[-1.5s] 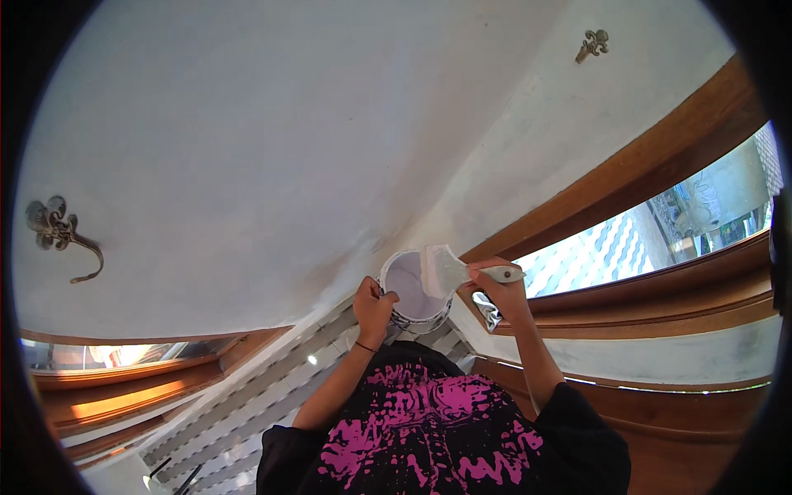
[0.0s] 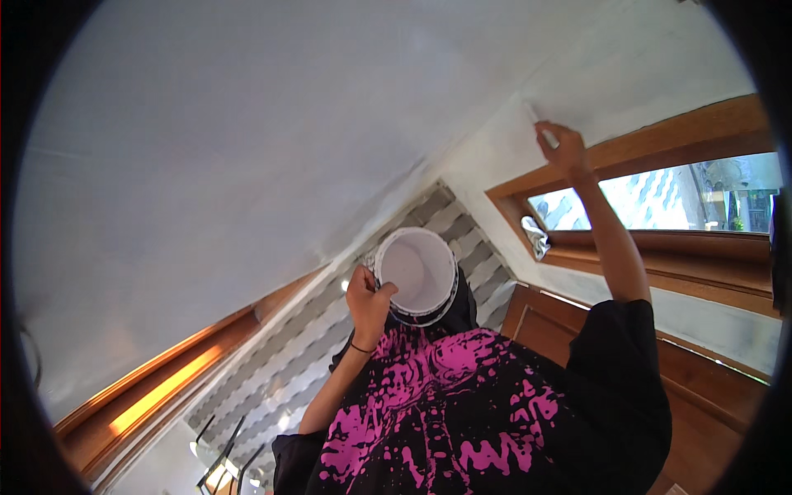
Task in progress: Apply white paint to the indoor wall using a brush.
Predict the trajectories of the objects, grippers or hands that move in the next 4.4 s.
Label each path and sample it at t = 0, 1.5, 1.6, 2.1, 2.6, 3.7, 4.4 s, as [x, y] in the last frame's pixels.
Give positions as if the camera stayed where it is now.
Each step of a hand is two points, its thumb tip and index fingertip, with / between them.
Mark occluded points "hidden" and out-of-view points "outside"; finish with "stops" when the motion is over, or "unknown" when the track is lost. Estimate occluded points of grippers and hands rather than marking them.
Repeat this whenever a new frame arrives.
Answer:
white paint bucket: [415, 273] [409, 289] [405, 289] [410, 283] [406, 286] [409, 283] [415, 279]
wide pale green paintbrush: [538, 121] [502, 142] [502, 138] [572, 96] [504, 139] [644, 77] [540, 130]
left hand: [391, 285]/[370, 288] [386, 305]/[364, 308] [383, 305]/[362, 308] [387, 299]/[367, 302] [382, 302]/[361, 304] [384, 298]/[362, 299] [385, 291]/[363, 287]
right hand: [540, 134]/[538, 125] [501, 153]/[501, 145] [503, 147]/[502, 141] [567, 109]/[567, 99] [503, 146]/[505, 143] [640, 101]/[636, 66] [536, 138]/[534, 132]

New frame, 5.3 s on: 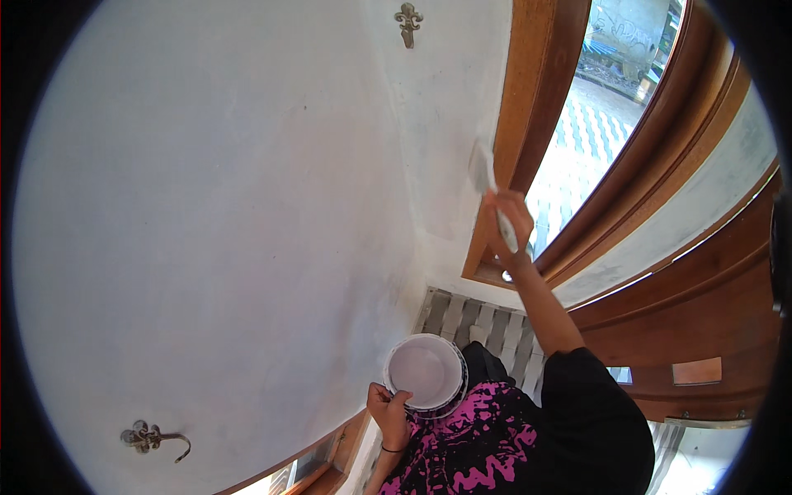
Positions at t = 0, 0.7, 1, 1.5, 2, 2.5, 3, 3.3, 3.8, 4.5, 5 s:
wide pale green paintbrush: [491, 191] [456, 245] [460, 205] [449, 186] [458, 179] [453, 184] [447, 188] [461, 126] [445, 188] [455, 204] [459, 201]
right hand: [490, 200]/[493, 201] [461, 252]/[457, 247] [465, 214]/[458, 204] [450, 190]/[446, 187] [462, 186]/[456, 181] [453, 113]/[456, 107] [452, 194]/[450, 190] [470, 135]/[465, 128] [442, 198]/[440, 194] [459, 211]/[457, 206] [461, 191]/[462, 190]

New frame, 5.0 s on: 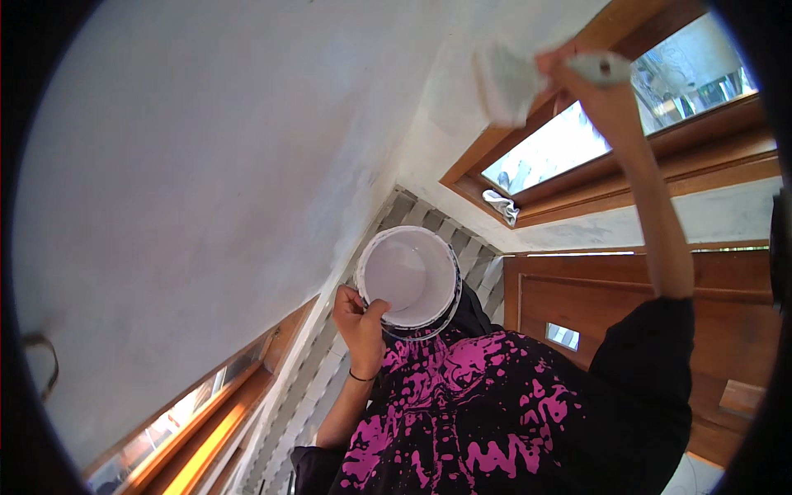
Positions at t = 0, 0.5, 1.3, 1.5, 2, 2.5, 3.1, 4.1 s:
white paint bucket: [408, 278] [398, 278] [411, 283] [412, 288] [410, 300] [397, 253] [392, 222] [389, 226]
wide pale green paintbrush: [535, 79] [406, 265] [454, 289] [455, 296] [443, 312] [420, 270] [408, 225] [408, 145]
left hand: [384, 302]/[361, 309] [380, 302]/[358, 310] [385, 302]/[363, 308] [381, 303]/[362, 309] [377, 307]/[363, 311] [366, 266]/[353, 267] [371, 232]/[360, 229] [376, 232]/[365, 231]
right hand: [545, 68]/[543, 70] [407, 273]/[410, 268] [484, 281]/[468, 280] [486, 296]/[474, 290] [471, 332]/[468, 327] [431, 298]/[429, 304] [418, 246]/[420, 236] [402, 151]/[400, 153]

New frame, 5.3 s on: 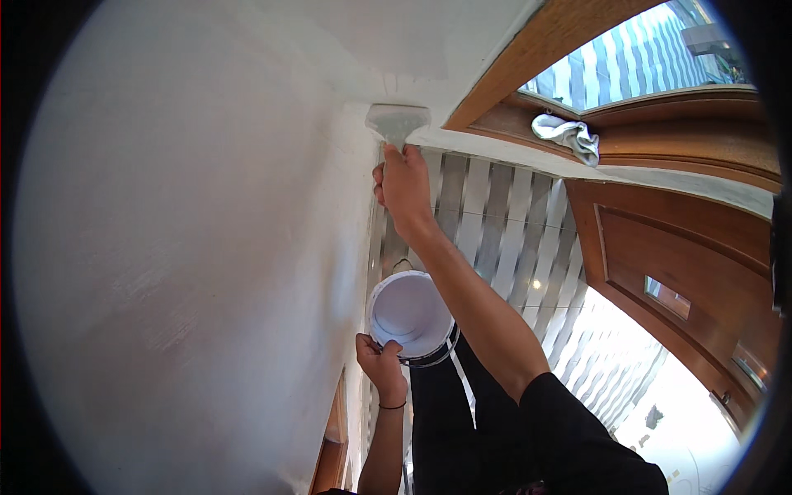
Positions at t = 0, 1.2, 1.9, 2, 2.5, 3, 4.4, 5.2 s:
white paint bucket: [412, 317] [411, 329] [408, 338] [406, 338] [416, 336] [417, 342] stops
wide pale green paintbrush: [397, 132] [369, 126] [327, 91] [304, 72] [360, 98] [386, 125] [421, 129] [435, 53]
left hand: [395, 345]/[377, 348] [399, 359]/[380, 363] [397, 365]/[380, 369] [400, 362]/[380, 367] [401, 364]/[384, 368] [402, 369]/[383, 373] stops
right hand: [387, 147]/[382, 157] [361, 150]/[369, 169] [313, 116]/[295, 158] [281, 108]/[275, 158] [347, 136]/[361, 156] [383, 137]/[369, 160] [417, 144]/[408, 172] [409, 95]/[407, 143]

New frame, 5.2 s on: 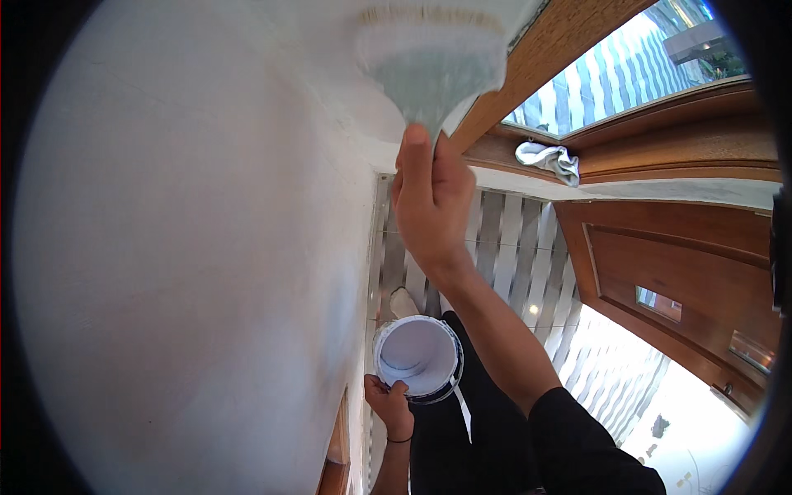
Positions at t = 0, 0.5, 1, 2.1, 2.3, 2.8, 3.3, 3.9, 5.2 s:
white paint bucket: [417, 356] [414, 361] [416, 361] [407, 366] [405, 367] [410, 362] [411, 363] [410, 358] [528, 491]
wide pale green paintbrush: [428, 97] [413, 170] [414, 141] [412, 182] [405, 170] [408, 149] [413, 156] [443, 225] outside
right hand: [409, 132]/[407, 171] [411, 180]/[406, 202] [412, 162]/[395, 196] [415, 192]/[409, 212] [402, 179]/[398, 199] [403, 177]/[390, 209] [406, 177]/[405, 197] [457, 253]/[458, 253] [574, 491]/[575, 471]

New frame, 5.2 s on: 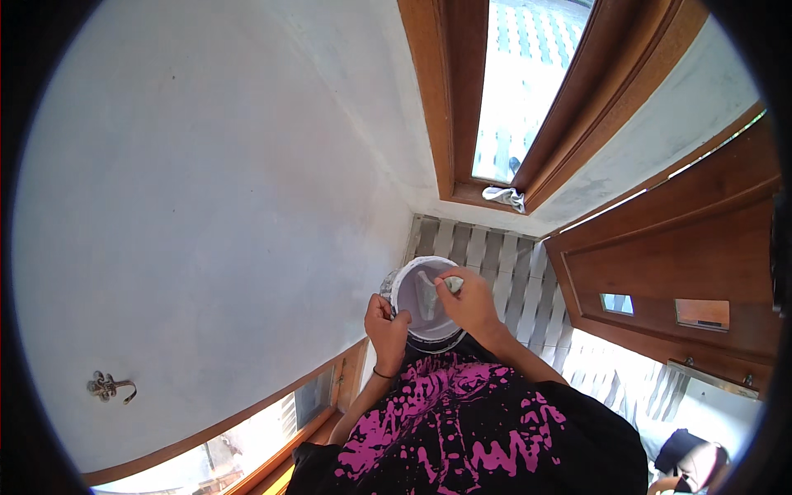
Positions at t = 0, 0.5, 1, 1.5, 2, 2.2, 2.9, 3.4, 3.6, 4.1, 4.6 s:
white paint bucket: [428, 299] [436, 301] [431, 297] [426, 294] [424, 295] [422, 297] [419, 286] [409, 269] [405, 266] [403, 261] [406, 282]
wide pale green paintbrush: [434, 291] [425, 292] [454, 302] [457, 321] [452, 315] [452, 309] [447, 281] [429, 264] [427, 257] [402, 218] [392, 195]
right hand: [439, 282]/[443, 280] [419, 292]/[426, 288] [469, 308]/[464, 296] [474, 339]/[469, 325] [472, 331]/[466, 320] [468, 324]/[463, 312] [456, 293]/[453, 284] [439, 267]/[437, 265] [438, 252]/[437, 253] [409, 214]/[407, 214] [401, 188]/[398, 187]

